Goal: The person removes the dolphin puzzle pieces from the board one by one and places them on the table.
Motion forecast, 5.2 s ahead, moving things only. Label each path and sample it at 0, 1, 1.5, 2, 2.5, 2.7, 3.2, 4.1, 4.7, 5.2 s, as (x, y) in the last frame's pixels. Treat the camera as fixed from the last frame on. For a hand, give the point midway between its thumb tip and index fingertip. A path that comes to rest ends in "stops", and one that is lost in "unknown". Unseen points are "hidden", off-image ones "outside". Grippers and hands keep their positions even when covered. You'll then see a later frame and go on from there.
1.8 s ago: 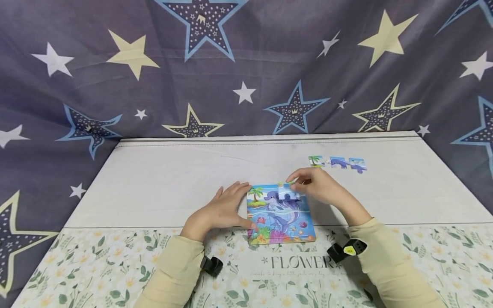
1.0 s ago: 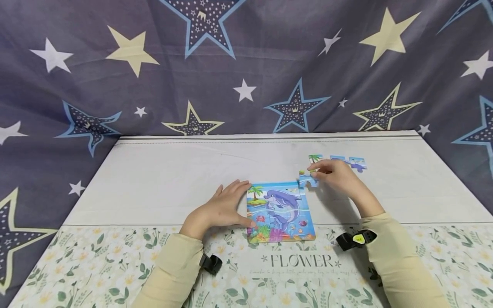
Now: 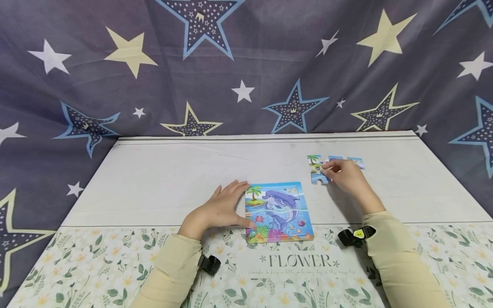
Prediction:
right hand: (317, 170) (307, 169) (287, 179) (273, 192) (269, 201) (268, 203) (268, 205) (269, 205) (268, 205) (267, 200)

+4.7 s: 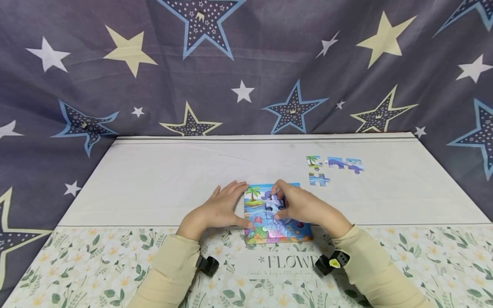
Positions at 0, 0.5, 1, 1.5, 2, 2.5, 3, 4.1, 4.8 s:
dolphin belly center puzzle piece: (274, 207) (275, 206) (278, 206) (287, 197) (300, 192) (311, 186) (321, 182) (340, 178) (339, 177)
right hand: (268, 205) (267, 200) (269, 197) (279, 190) (296, 182) (307, 176) (318, 172) (335, 166) (335, 168)

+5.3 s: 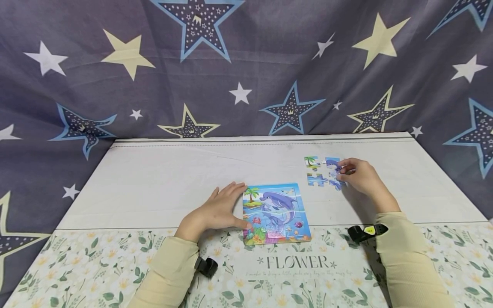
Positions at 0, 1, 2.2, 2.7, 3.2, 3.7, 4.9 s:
right hand: (332, 171) (313, 174) (287, 196) (281, 205) stops

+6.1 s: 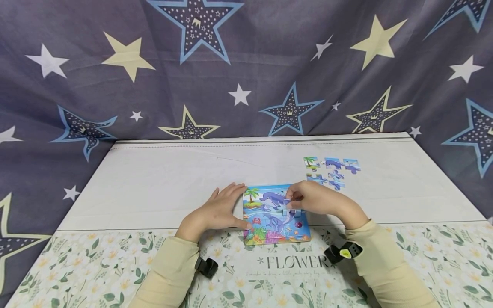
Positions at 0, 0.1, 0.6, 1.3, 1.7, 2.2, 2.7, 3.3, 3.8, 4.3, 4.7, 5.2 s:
blue sea and dolphin edge puzzle piece: (294, 208) (295, 207) (303, 198) (323, 184) (335, 178) (348, 174) (352, 176) (358, 179) stops
right hand: (282, 205) (283, 203) (292, 194) (313, 181) (325, 175) (336, 171) (344, 172) (351, 176) (351, 177) (346, 173) (325, 172) (298, 180)

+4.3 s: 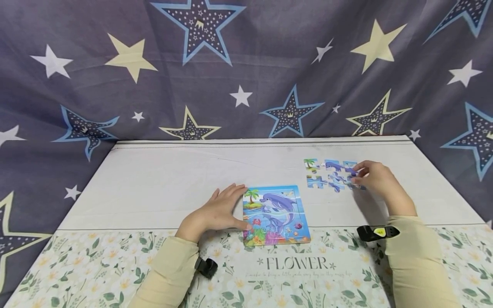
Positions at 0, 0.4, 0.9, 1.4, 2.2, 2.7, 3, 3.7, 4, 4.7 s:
crab and green coral corner puzzle piece: (257, 234) (257, 234) (257, 234) (257, 234) (256, 233) (257, 230) (257, 230) (258, 229) (258, 227) (264, 219)
right hand: (346, 175) (325, 174) (298, 181) (271, 198) (252, 223) (252, 228) (252, 227) (252, 219) (252, 217) (259, 208)

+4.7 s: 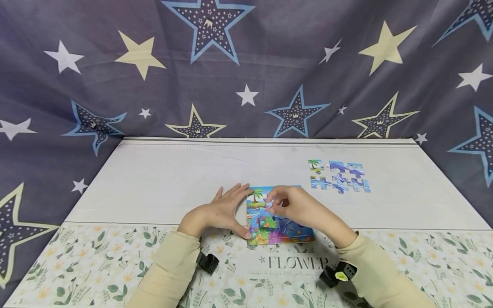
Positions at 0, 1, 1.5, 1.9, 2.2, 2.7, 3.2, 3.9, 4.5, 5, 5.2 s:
crab and green coral corner puzzle piece: (268, 217) (296, 207) (310, 200) (320, 195) (322, 196) stops
right hand: (263, 207) (291, 196) (306, 190) (315, 186) (317, 187) (318, 187) (305, 193) (282, 213) (273, 225) stops

